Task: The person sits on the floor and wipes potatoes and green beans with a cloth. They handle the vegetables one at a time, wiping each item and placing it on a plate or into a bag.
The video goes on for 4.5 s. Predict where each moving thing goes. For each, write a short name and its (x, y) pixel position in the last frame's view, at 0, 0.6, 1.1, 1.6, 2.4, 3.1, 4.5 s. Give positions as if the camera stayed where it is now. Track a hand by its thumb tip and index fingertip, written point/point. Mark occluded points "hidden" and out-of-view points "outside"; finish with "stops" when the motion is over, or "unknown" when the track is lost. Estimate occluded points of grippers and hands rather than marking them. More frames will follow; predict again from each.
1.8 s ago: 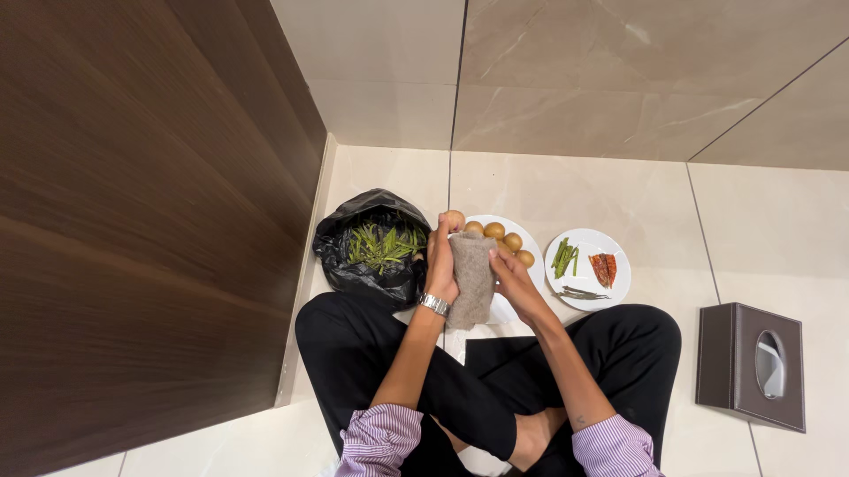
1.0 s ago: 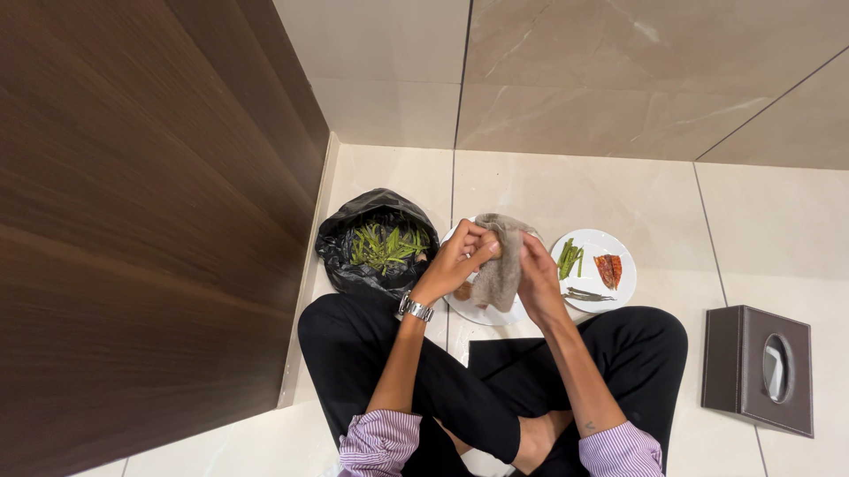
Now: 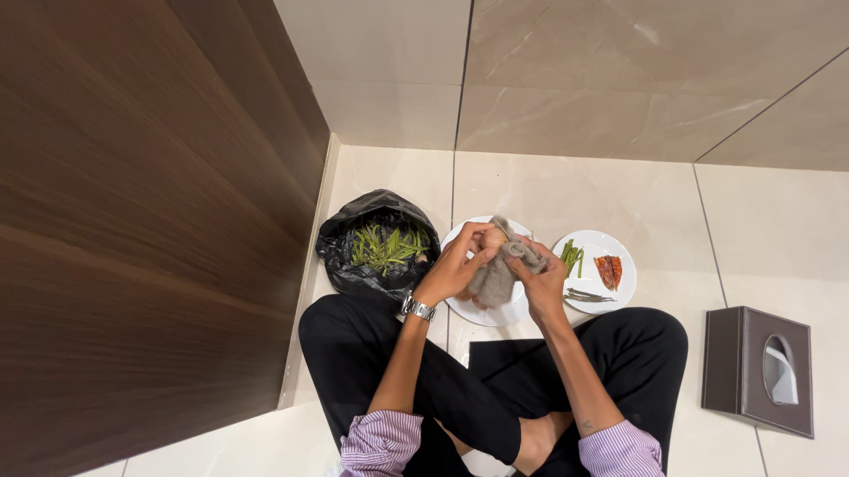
gray cloth: (501, 268) (512, 274) (502, 252) (503, 257) (509, 263) (513, 285) (578, 273)
small tan onion: (492, 240) (499, 252) (496, 242) (494, 247) (495, 249) (506, 269) (586, 261)
left hand: (494, 252)/(490, 228) (512, 273)/(505, 242) (496, 237)/(495, 231) (496, 240)/(494, 245) (499, 261)/(494, 237) (508, 289)/(508, 266) (502, 370)/(495, 371)
right hand: (508, 255)/(513, 236) (521, 247)/(510, 241) (495, 264)/(511, 229) (500, 267)/(508, 234) (502, 256)/(507, 231) (525, 242)/(503, 258) (616, 238)/(594, 243)

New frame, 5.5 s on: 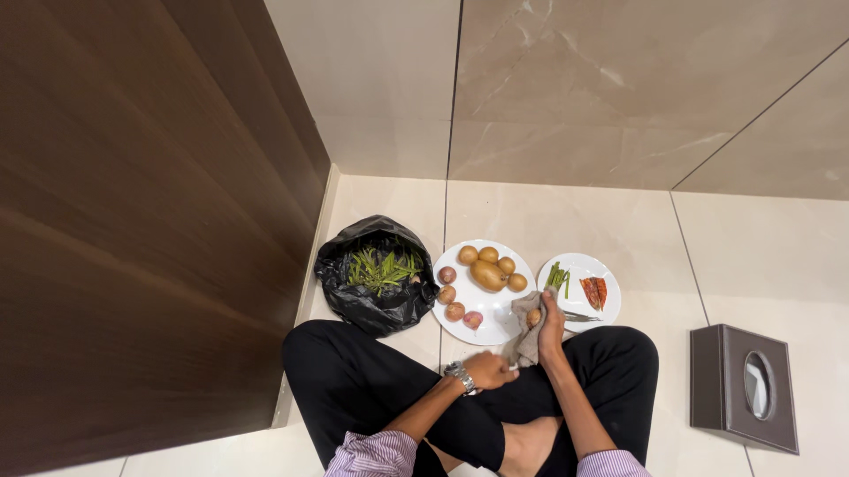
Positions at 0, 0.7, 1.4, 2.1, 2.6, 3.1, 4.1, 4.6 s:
gray cloth: (527, 331) (523, 333) (513, 342) (502, 317) (506, 317) (489, 273) (496, 267) (489, 267)
small tan onion: (533, 317) (521, 323) (510, 329) (494, 298) (485, 313) (483, 300) (479, 266) (476, 266)
left hand: (517, 373)/(497, 384) (520, 340)/(526, 320) (512, 346)/(511, 323) (496, 310)/(488, 294) (485, 312)/(488, 308) (468, 265)/(477, 255) (488, 268)/(486, 260) (481, 266)/(481, 263)
right hand: (548, 293)/(531, 295) (537, 303)/(516, 303) (522, 313)/(519, 305) (511, 306)/(497, 302) (501, 320)/(504, 303) (485, 299)/(481, 272) (503, 261)/(498, 239) (492, 269)/(494, 237)

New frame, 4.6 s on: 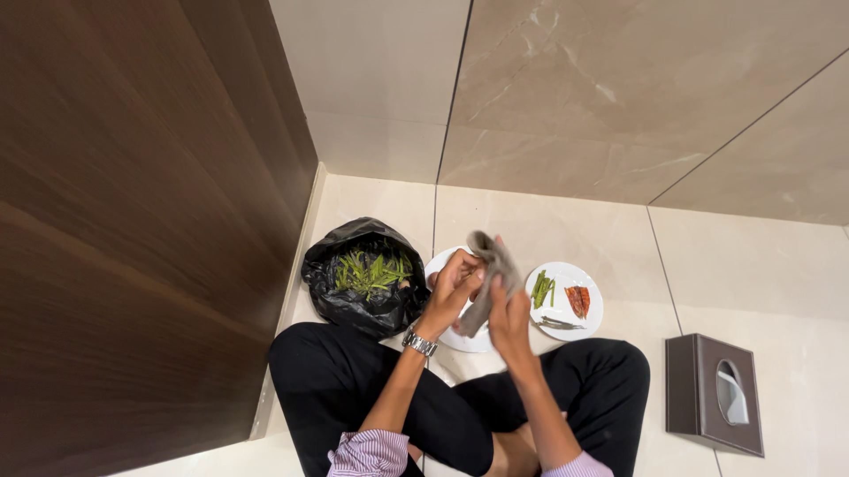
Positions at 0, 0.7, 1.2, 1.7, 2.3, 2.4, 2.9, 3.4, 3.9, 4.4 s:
gray cloth: (490, 278) (474, 293) (483, 290) (490, 290) (510, 292) (501, 299) (493, 300) (497, 287) (504, 269) (484, 283)
small tan onion: (475, 276) hidden hidden hidden (496, 289) (491, 285) (486, 284) hidden hidden hidden
left hand: (480, 276)/(479, 273) (471, 280)/(474, 255) (488, 287)/(488, 282) (490, 288)/(491, 273) (501, 291)/(499, 288) (493, 282)/(493, 282) (490, 280)/(491, 281) (492, 285)/(495, 280) (503, 264)/(504, 244) (485, 269)/(484, 273)
right hand: (494, 280)/(496, 247) (472, 295)/(475, 259) (484, 290)/(490, 256) (492, 289)/(493, 257) (515, 292)/(503, 286) (501, 301)/(508, 274) (493, 300)/(496, 270) (501, 282)/(497, 265) (504, 269)/(506, 259) (486, 282)/(492, 249)

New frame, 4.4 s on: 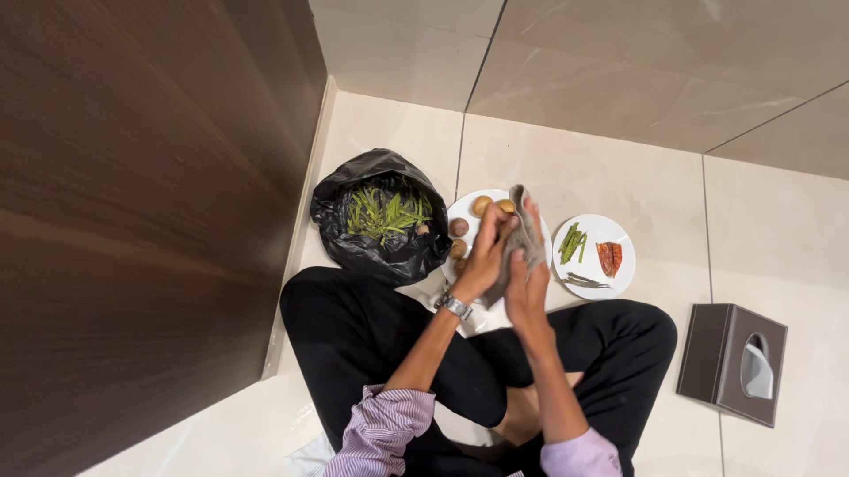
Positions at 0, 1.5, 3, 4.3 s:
gray cloth: (519, 242) (568, 265) (534, 255) (526, 293)
small tan onion: hidden (556, 257) hidden (530, 272)
left hand: (515, 222)/(513, 225) (559, 270)/(564, 252) (522, 251)/(524, 230) (540, 288)/(533, 240)
right hand: (522, 243)/(532, 203) (577, 259)/(576, 230) (527, 262)/(539, 224) (557, 263)/(534, 255)

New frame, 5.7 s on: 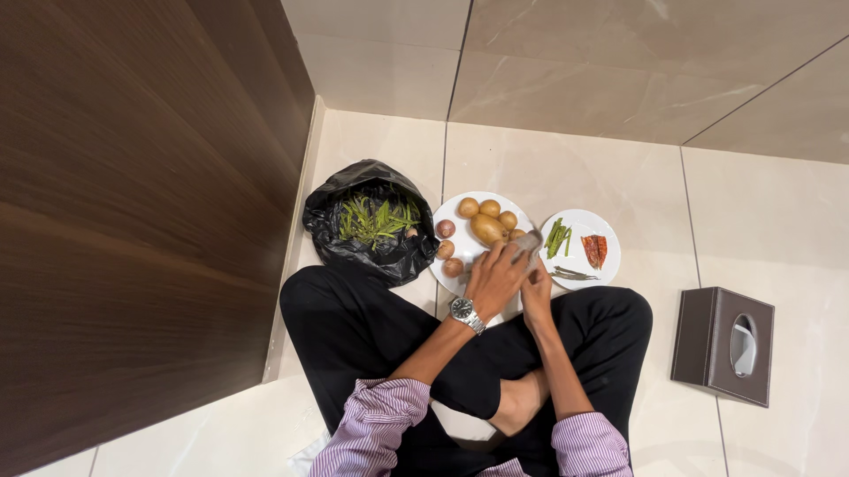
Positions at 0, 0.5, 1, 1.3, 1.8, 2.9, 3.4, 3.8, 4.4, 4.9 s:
gray cloth: (523, 257) (523, 257) (509, 255) (512, 260) (492, 253) (490, 253) (488, 256) (491, 255) (489, 246) (490, 246)
left hand: (517, 272)/(522, 254) (507, 242)/(522, 239) (495, 239)/(499, 234) (508, 253)/(496, 234) (488, 241)/(502, 250) (470, 250)/(486, 249) (477, 257)/(493, 256) (472, 255)/(490, 252) (468, 249)/(488, 243) (464, 248)/(484, 242)
right hand: (515, 268)/(519, 252) (523, 265)/(525, 252) (504, 271)/(509, 251) (515, 287)/(524, 255) (495, 281)/(503, 257) (486, 283)/(494, 259) (494, 272)/(505, 248) (497, 272)/(509, 250) (490, 279)/(504, 256) (489, 271)/(503, 252)

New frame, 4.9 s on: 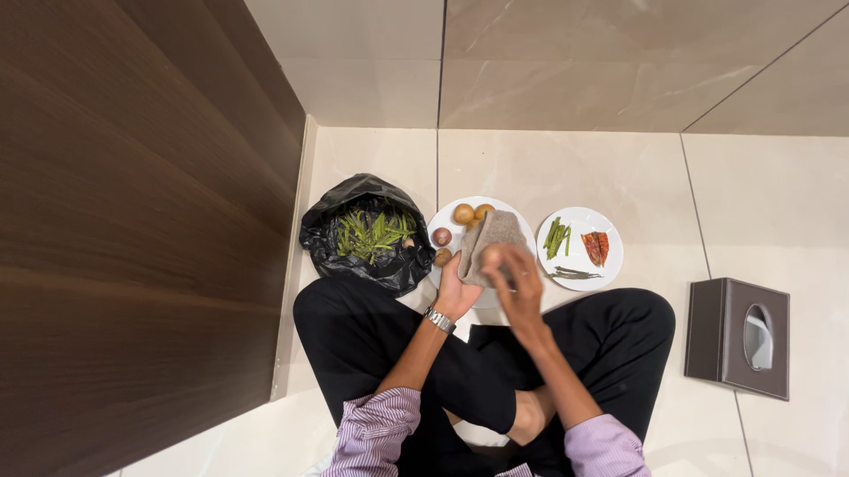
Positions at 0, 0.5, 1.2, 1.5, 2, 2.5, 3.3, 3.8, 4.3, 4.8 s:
gray cloth: (488, 245) (516, 314) (525, 327) (531, 321) (510, 282) (510, 273) (521, 282) (511, 283) (526, 281) (524, 283)
small tan onion: (492, 258) (553, 246) (471, 259) (464, 247) stops
left hand: (463, 249)/(482, 241) (495, 271)/(518, 281) (526, 324)/(535, 313) (532, 315)/(532, 299) (506, 283)/(498, 260) (494, 259)/(502, 257) (508, 271)/(511, 252) (497, 285)/(494, 253) (371, 235)/(359, 216) (372, 222)/(370, 214)
right hand: (485, 272)/(497, 252) (546, 252)/(552, 237) (468, 273)/(466, 251) (463, 260)/(464, 226) (531, 247)/(535, 237) (528, 270)/(514, 266) (536, 264)/(514, 257) (518, 269)/(504, 268) (519, 270)/(514, 265) (520, 270)/(515, 270)

